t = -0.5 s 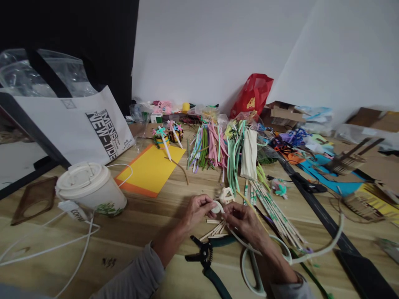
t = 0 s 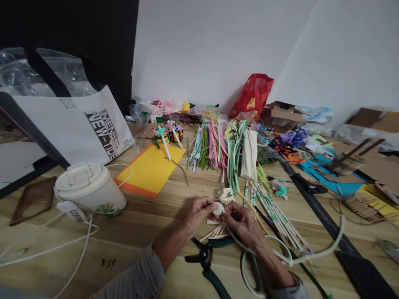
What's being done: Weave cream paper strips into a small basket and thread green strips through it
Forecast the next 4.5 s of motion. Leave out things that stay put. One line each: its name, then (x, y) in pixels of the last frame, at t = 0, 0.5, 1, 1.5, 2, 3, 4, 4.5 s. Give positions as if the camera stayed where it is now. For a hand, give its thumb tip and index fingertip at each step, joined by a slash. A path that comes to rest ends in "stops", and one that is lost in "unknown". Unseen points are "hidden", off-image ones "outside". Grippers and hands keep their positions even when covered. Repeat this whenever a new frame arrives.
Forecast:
cream strip wound into a coil: (218, 208) (218, 209) (220, 215) (218, 210) (218, 208) (220, 219) (216, 207) (220, 210)
left hand: (221, 206)/(218, 209) (220, 206)/(217, 210) (224, 216)/(221, 220) (221, 207)/(217, 211) (221, 205)/(218, 209) (225, 220)/(223, 223) (218, 203)/(218, 207) (221, 208)/(220, 212)
right hand: (223, 214)/(227, 219) (220, 211)/(221, 215) (225, 218)/(229, 225) (225, 216)/(226, 222) (222, 211)/(224, 218) (224, 221)/(227, 228) (219, 212)/(218, 216) (221, 212)/(225, 222)

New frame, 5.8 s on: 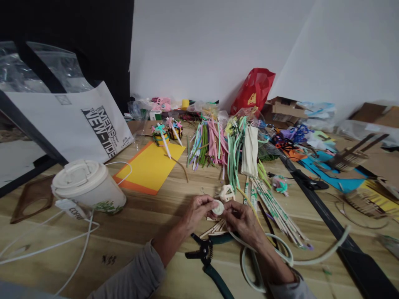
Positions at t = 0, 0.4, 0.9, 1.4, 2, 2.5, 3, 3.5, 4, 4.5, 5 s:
cream strip wound into a coil: (218, 208) (218, 206) (219, 212) (216, 207) (215, 200) (218, 203) (219, 209) (214, 208) (215, 204) (218, 205) (217, 213)
left hand: (221, 204)/(219, 209) (220, 203)/(218, 208) (224, 212)/(223, 215) (218, 203)/(219, 209) (215, 197)/(217, 199) (218, 201)/(221, 202) (224, 207)/(222, 211) (218, 202)/(216, 209) (216, 198)/(214, 205) (220, 201)/(217, 207) (219, 217)/(222, 214)

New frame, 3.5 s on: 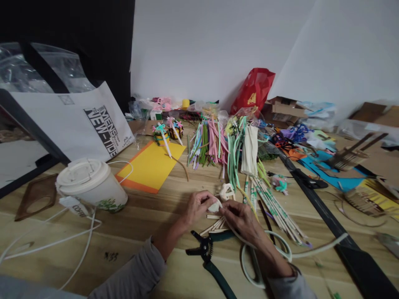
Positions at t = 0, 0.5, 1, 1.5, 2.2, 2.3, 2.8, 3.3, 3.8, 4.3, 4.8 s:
left hand: (218, 200)/(216, 207) (216, 196)/(214, 203) (220, 199)/(217, 205) (219, 215)/(222, 212) (218, 199)/(214, 202) (218, 199)/(214, 202) (218, 198)/(216, 202) (222, 211)/(222, 212) (218, 200)/(216, 205) (215, 194)/(214, 199) (217, 197)/(216, 202)
right hand: (221, 209)/(220, 215) (217, 208)/(219, 215) (218, 206)/(223, 218) (222, 215)/(224, 222) (218, 211)/(220, 216) (218, 210)/(219, 214) (218, 206)/(220, 214) (220, 213)/(225, 221) (221, 212)/(222, 217) (217, 210)/(216, 214) (216, 206)/(218, 218)

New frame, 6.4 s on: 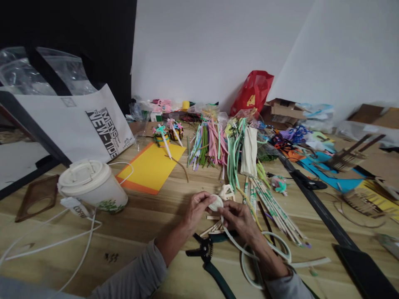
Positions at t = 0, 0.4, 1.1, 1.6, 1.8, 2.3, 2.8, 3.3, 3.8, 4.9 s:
left hand: (217, 198)/(216, 203) (220, 204)/(218, 208) (219, 201)/(217, 207) (218, 198)/(216, 204) (219, 198)/(218, 204) (222, 210)/(220, 215) (215, 195)/(212, 200) (216, 197)/(216, 201) (219, 209)/(219, 212) (218, 199)/(215, 205)
right hand: (218, 209)/(218, 215) (221, 208)/(226, 219) (220, 211)/(218, 215) (219, 208)/(217, 211) (220, 208)/(220, 214) (220, 214)/(224, 221) (219, 211)/(217, 212) (218, 207)/(219, 213) (222, 213)/(225, 221) (218, 208)/(220, 213)

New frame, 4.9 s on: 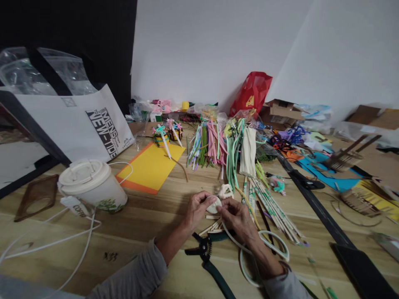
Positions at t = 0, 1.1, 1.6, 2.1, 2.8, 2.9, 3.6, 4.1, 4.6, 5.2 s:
left hand: (217, 198)/(214, 204) (219, 203)/(216, 207) (217, 199)/(215, 203) (219, 205)/(220, 204) (215, 199)/(212, 204) (214, 196)/(211, 200) (216, 197)/(214, 203) (218, 199)/(217, 202) (218, 205)/(215, 201) (220, 211)/(216, 211)
right hand: (217, 207)/(219, 212) (218, 210)/(220, 213) (217, 207)/(218, 215) (219, 211)/(225, 219) (219, 211)/(221, 215) (218, 210)/(220, 215) (214, 209)/(219, 218) (217, 209)/(223, 218) (221, 208)/(226, 216) (217, 216)/(220, 223)

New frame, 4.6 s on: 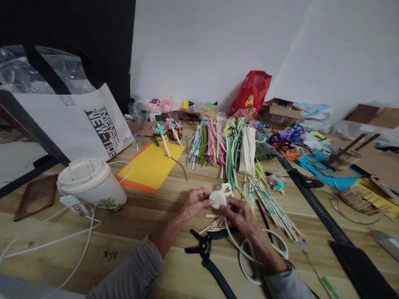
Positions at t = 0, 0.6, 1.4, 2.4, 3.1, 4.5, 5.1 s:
cream strip wound into a coil: (218, 199) (212, 209) (213, 207) (217, 207) (217, 198) (215, 203) (214, 198)
left hand: (218, 204)/(215, 199) (219, 209)/(216, 210) (219, 203)/(214, 209) (221, 198)/(216, 210) (217, 189)/(214, 200) (220, 199)/(216, 205) (217, 193)/(213, 199)
right hand: (220, 206)/(226, 215) (217, 215)/(219, 221) (217, 208)/(221, 218) (220, 206)/(222, 212) (218, 202)/(217, 211) (220, 206)/(222, 211) (217, 202)/(218, 211)

